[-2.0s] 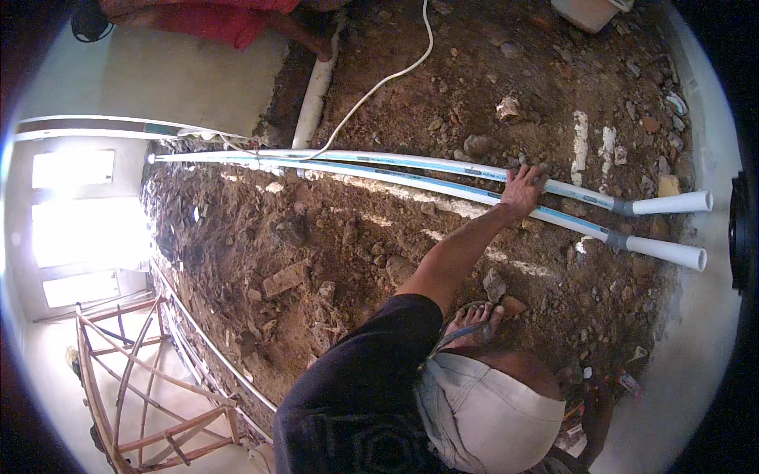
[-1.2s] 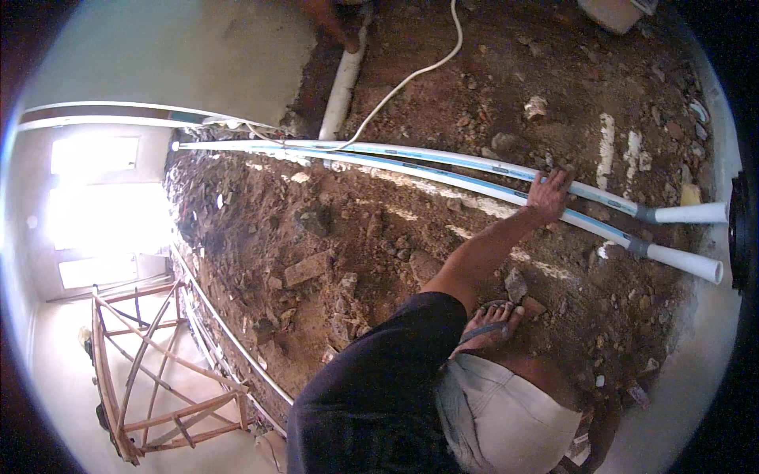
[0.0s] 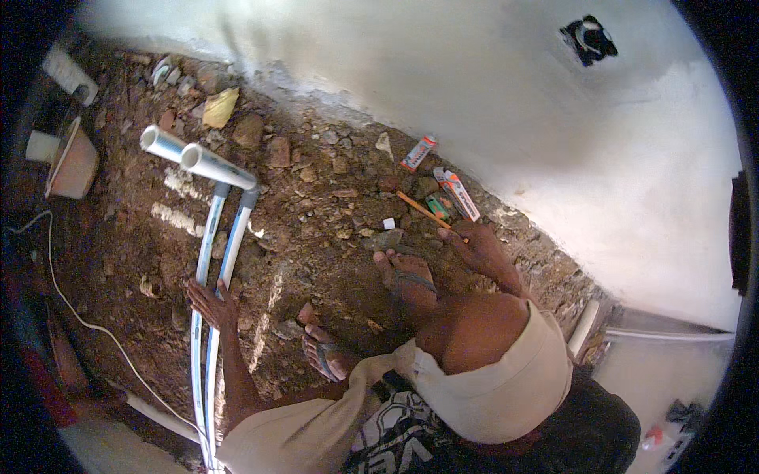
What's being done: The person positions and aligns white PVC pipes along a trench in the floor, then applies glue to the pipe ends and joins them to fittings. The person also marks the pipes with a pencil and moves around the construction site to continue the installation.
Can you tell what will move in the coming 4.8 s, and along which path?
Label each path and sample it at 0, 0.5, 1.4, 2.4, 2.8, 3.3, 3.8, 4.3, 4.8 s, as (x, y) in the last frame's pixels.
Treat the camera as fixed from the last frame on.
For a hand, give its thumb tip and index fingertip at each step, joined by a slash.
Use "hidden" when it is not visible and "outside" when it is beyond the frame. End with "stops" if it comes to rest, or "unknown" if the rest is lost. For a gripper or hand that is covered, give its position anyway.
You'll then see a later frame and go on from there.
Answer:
white and orange glue tube: (417, 153) (417, 153) (394, 169) (340, 187) (360, 185) (370, 187) (371, 190) stops
small white tube cap: (389, 223) (389, 223) (389, 223) (389, 174) (389, 161) (391, 167) (394, 170) (393, 173) (394, 176)
thin orange saw blade: (425, 211) (417, 205) (443, 214) stops
left hand: (221, 281)/(193, 277) (215, 295)/(184, 283) (383, 180)/(371, 150) (352, 193)/(342, 188) (369, 199)/(360, 190) (375, 201)/(368, 195) (378, 203)/(372, 203) (378, 203)/(375, 200) (381, 204)/(376, 212)
right hand: (447, 236)/(451, 233) (437, 224)/(434, 208) (393, 184)/(389, 180) (394, 175)/(387, 170) (399, 164)/(386, 152) (400, 174)/(388, 161) (404, 177)/(391, 164) stops

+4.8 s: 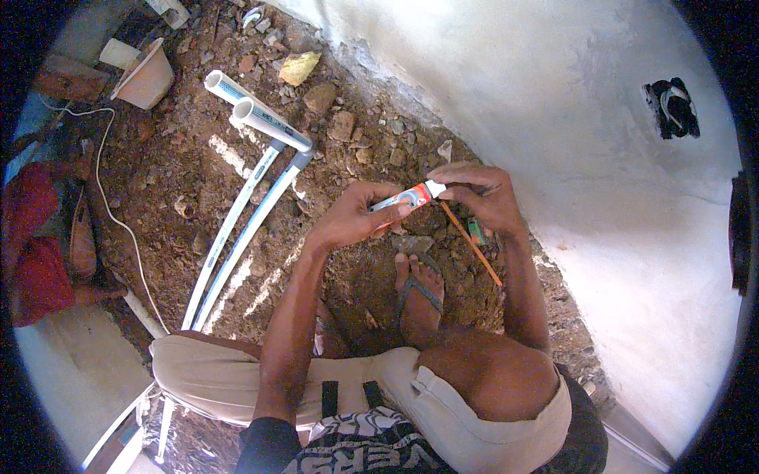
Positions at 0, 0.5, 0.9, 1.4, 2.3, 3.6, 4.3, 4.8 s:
white and orange glue tube: (407, 199) (410, 202) (412, 205) (408, 181) (388, 191) (374, 263) outside outside
small white tube cap: (435, 188) (437, 193) (440, 197) (432, 165) (399, 171) (371, 244) outside outside
orange and white glue box: (508, 229) (508, 229) (508, 229) (508, 229) (502, 220) (482, 238) (561, 343) hidden
thin orange saw blade: (471, 243) (471, 243) (471, 243) (471, 243) (536, 265) (511, 245) (610, 327) hidden
left hand: (412, 210)/(407, 217) (415, 213)/(405, 221) (416, 216)/(408, 220) (415, 197)/(405, 180) (414, 201)/(405, 199) (386, 260)/(381, 267) outside outside
right hand: (446, 195)/(439, 179) (446, 198)/(440, 182) (445, 205)/(441, 187) (474, 168)/(467, 189) (502, 238)/(515, 222) (488, 243)/(489, 239) (557, 317)/(557, 318) (183, 206)/(208, 147)

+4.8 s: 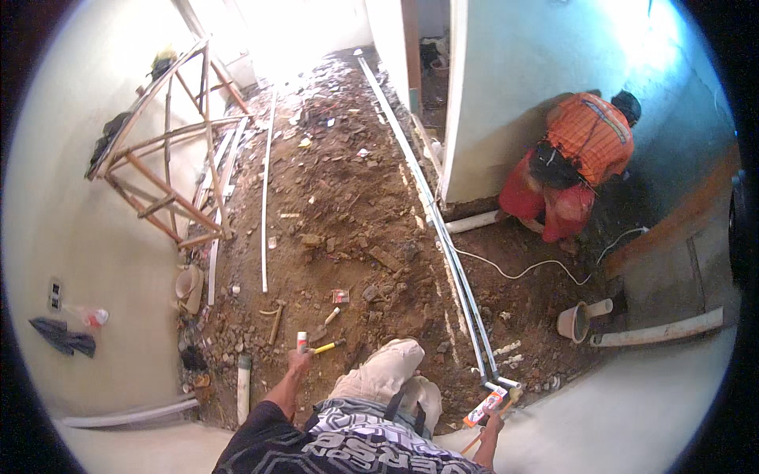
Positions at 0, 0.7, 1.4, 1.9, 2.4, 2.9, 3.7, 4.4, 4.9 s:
white and orange glue tube: (302, 345) (255, 336) (206, 301) (186, 250) (192, 173) (209, 136) (226, 97) (240, 76) (237, 76)
small white tube cap: (302, 337) (246, 326) (196, 287) (179, 237) (186, 162) (206, 124) (223, 88) (240, 69) (236, 69)
orange and white glue box: (485, 408) (438, 385) (333, 286) (267, 203) (221, 156) (220, 128) (260, 83) (284, 92) (263, 48)
thin orange saw blade: (492, 423) (430, 358) (370, 289) (300, 214) (258, 178) (257, 148) (288, 98) (304, 115) (282, 59)
left hand: (313, 351)/(309, 353) (269, 337)/(270, 338) (217, 301)/(219, 304) (195, 248)/(198, 250) (199, 173)/(202, 173) (213, 137)/(216, 137) (228, 98)/(228, 100) (244, 76)/(243, 78) (240, 77)/(239, 79)
right hand: (486, 409)/(488, 412) (441, 391)/(445, 394) (344, 294)/(358, 295) (277, 210)/(287, 211) (231, 166)/(235, 167) (227, 137)/(232, 140) (266, 88)/(269, 90) (285, 96)/(291, 100) (266, 50)/(270, 51)

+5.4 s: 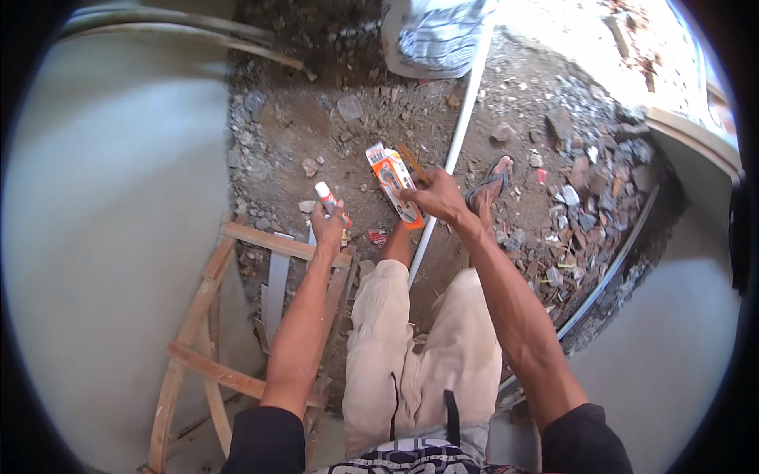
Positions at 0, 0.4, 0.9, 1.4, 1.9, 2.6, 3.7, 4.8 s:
white and orange glue tube: (332, 204) (343, 154) (339, 147) (342, 145) (342, 145) hidden hidden hidden
small white tube cap: (323, 188) (335, 139) (333, 133) (333, 130) (333, 130) hidden hidden hidden
orange and white glue box: (396, 186) (366, 133) (356, 130) (356, 130) (356, 130) (356, 130) hidden hidden
thin orange saw blade: (417, 169) (376, 124) (375, 122) (360, 136) (360, 136) hidden hidden hidden
green and black tape measure: hidden hidden (375, 115) (357, 98) (406, 175) (658, 251) hidden hidden
left hand: (341, 199)/(334, 196) (349, 150)/(342, 154) (343, 143)/(332, 147) (354, 161)/(340, 163) (371, 159)/(393, 172) (659, 277)/(650, 245) unknown
right hand: (401, 192)/(413, 187) (368, 137)/(375, 128) (371, 128)/(374, 122) (356, 126)/(352, 108) (402, 185)/(412, 143) (681, 290)/(672, 271) unknown

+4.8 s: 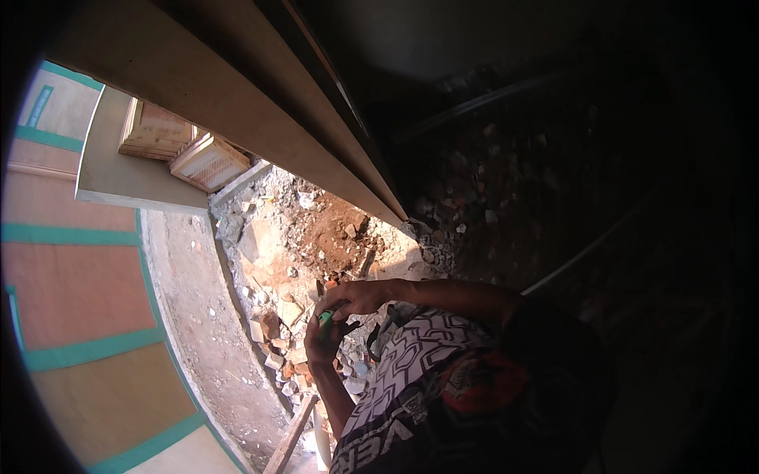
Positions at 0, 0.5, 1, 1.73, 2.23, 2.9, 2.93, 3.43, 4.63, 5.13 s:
green and black tape measure: (327, 319) (349, 297) (432, 290) (547, 189) (553, 156) (497, 107) (486, 108) hidden hidden hidden
left hand: (310, 318)/(327, 300) (361, 291)/(344, 274) (419, 270)/(423, 267) (422, 256)/(422, 262) (451, 242)/(457, 242) (409, 144)/(406, 148) (406, 145)/(404, 149) (393, 150)/(391, 153) (393, 148)/(388, 148) (395, 151)/(381, 147)
right hand: (336, 320)/(319, 316) (351, 286)/(350, 287) (432, 291)/(425, 275) (548, 177)/(540, 184) (549, 154)/(548, 161) (495, 108)/(494, 108) (486, 109)/(485, 109) (443, 125)/(438, 121) stops

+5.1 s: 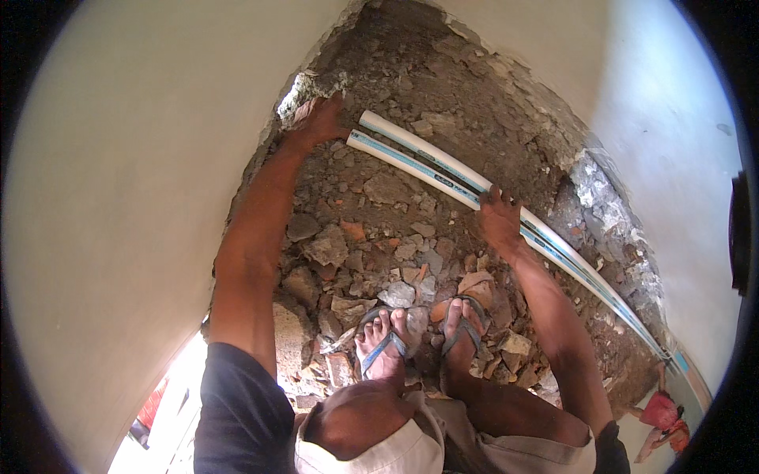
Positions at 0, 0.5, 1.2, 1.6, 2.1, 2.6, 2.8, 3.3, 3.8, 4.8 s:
left hand: (348, 136)/(339, 97) (328, 125)/(321, 98) (339, 105)/(336, 96) (341, 119)/(339, 118) (351, 111)/(351, 110) (360, 95)/(360, 111) (338, 91)/(335, 102) (355, 95)/(348, 94) (328, 100)/(317, 88) (354, 137)/(343, 141)
right hand: (482, 214)/(488, 195) (481, 219)/(488, 197) (475, 215)/(479, 193) (478, 215)/(482, 195) (481, 194)/(489, 178) (483, 198)/(490, 184) (480, 198)/(487, 182) (480, 196)/(488, 180) (481, 197)/(487, 186) (482, 197)/(482, 185)

